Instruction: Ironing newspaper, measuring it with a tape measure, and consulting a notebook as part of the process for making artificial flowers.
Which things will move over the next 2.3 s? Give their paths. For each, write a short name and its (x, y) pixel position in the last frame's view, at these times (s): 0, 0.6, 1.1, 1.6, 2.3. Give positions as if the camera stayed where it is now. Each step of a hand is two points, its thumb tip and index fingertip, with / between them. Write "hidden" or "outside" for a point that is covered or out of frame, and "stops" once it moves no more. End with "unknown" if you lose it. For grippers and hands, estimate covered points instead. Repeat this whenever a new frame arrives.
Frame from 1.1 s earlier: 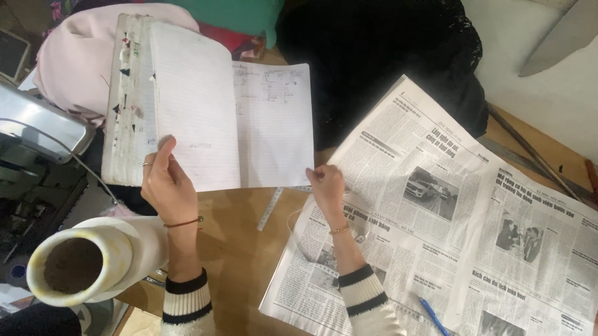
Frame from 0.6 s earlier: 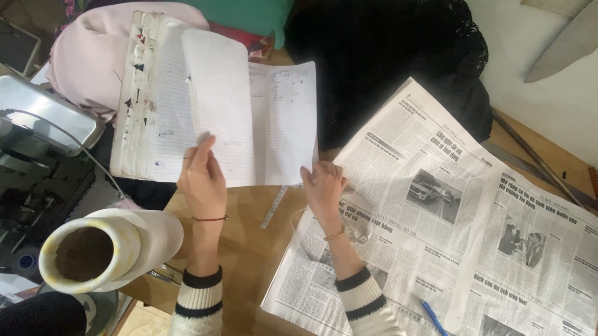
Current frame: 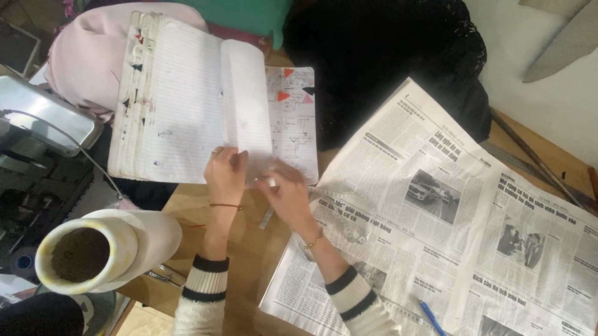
left hand: (244, 154)/(237, 155) (233, 151)/(231, 154) (224, 149)/(222, 154) (254, 150)/(243, 161) (223, 144)/(223, 160)
right hand: (267, 176)/(270, 170) (302, 171)/(315, 159) (309, 170)/(308, 178) (269, 177)/(271, 177) (307, 173)/(318, 162)

